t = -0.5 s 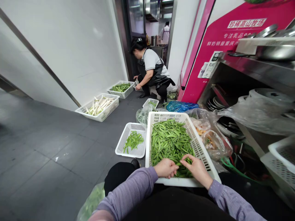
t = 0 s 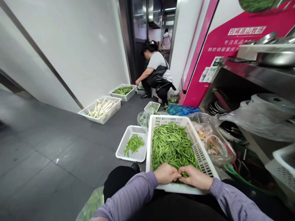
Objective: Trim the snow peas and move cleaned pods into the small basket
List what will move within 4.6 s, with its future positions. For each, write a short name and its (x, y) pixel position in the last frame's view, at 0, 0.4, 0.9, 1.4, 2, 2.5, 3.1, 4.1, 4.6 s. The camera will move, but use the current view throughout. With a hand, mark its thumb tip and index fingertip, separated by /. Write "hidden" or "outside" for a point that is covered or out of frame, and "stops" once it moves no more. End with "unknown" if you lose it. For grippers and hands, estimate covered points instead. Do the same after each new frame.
handful of green snow peas: (184, 174) (210, 155) (191, 160) (199, 166) (183, 172) (199, 185) (186, 179) (190, 156) (188, 164)
left hand: (178, 174)/(175, 181) (172, 176)/(173, 176) (172, 177)/(173, 179) (181, 174)/(181, 176) (176, 174)/(175, 175) (167, 165)/(168, 166) (181, 181)/(177, 184) (172, 170)/(173, 172) (177, 157)/(176, 158)
right hand: (178, 177)/(178, 179) (208, 143)/(204, 148) (190, 161)/(190, 160) (192, 163)/(194, 165) (176, 165)/(179, 168) (186, 176)/(191, 177) (181, 187)/(184, 183) (186, 157)/(188, 156) (185, 164)/(185, 165)

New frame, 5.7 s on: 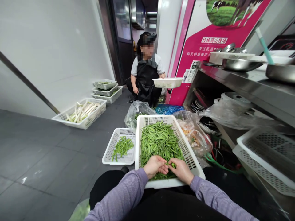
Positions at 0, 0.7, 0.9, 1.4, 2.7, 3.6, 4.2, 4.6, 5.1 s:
handful of green snow peas: (172, 165) (177, 162) (177, 162) (181, 164) (165, 158) hidden hidden hidden hidden
handful of green snow peas: hidden hidden hidden hidden hidden hidden hidden (168, 158) (172, 167)
left hand: (168, 162)/(165, 162) (168, 164)/(169, 166) (162, 170)/(161, 176) (164, 164)/(163, 171) (160, 177)/(160, 181) unknown
right hand: (169, 165)/(168, 167) (172, 156)/(173, 157) (174, 163)/(171, 154) (178, 151)/(180, 155) (161, 152)/(161, 150) (122, 130)/(123, 129) (167, 145)/(166, 144) (172, 157)/(169, 157) (175, 167)/(172, 167)

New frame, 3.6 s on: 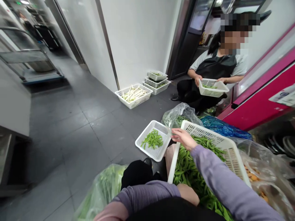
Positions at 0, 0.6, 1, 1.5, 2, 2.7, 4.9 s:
handful of green snow peas: hidden hidden (213, 192) (217, 209) (220, 211) (233, 210) hidden
right hand: (169, 128)/(169, 127) (212, 171)/(209, 169) (220, 195)/(213, 190) (222, 212)/(214, 205) (218, 214)/(212, 211) (236, 212)/(230, 204) (217, 212)/(210, 209)

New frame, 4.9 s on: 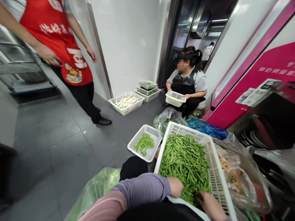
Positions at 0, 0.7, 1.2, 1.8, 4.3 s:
handful of green snow peas: hidden hidden (197, 180) (195, 192) (214, 197)
left hand: (179, 194)/(179, 193) (176, 190)/(175, 190) (177, 180)/(175, 181) (188, 186)/(189, 193) (203, 150)/(196, 149)
right hand: (199, 197)/(193, 196) (199, 190)/(190, 187) (195, 179)/(194, 176) (195, 193)/(198, 195) (206, 190)/(205, 191)

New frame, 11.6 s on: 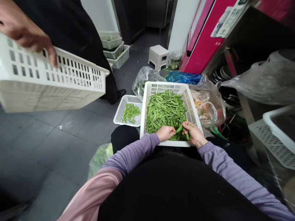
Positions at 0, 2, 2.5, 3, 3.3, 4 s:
handful of green snow peas: (184, 130) hidden hidden (187, 120) (176, 125) (177, 132)

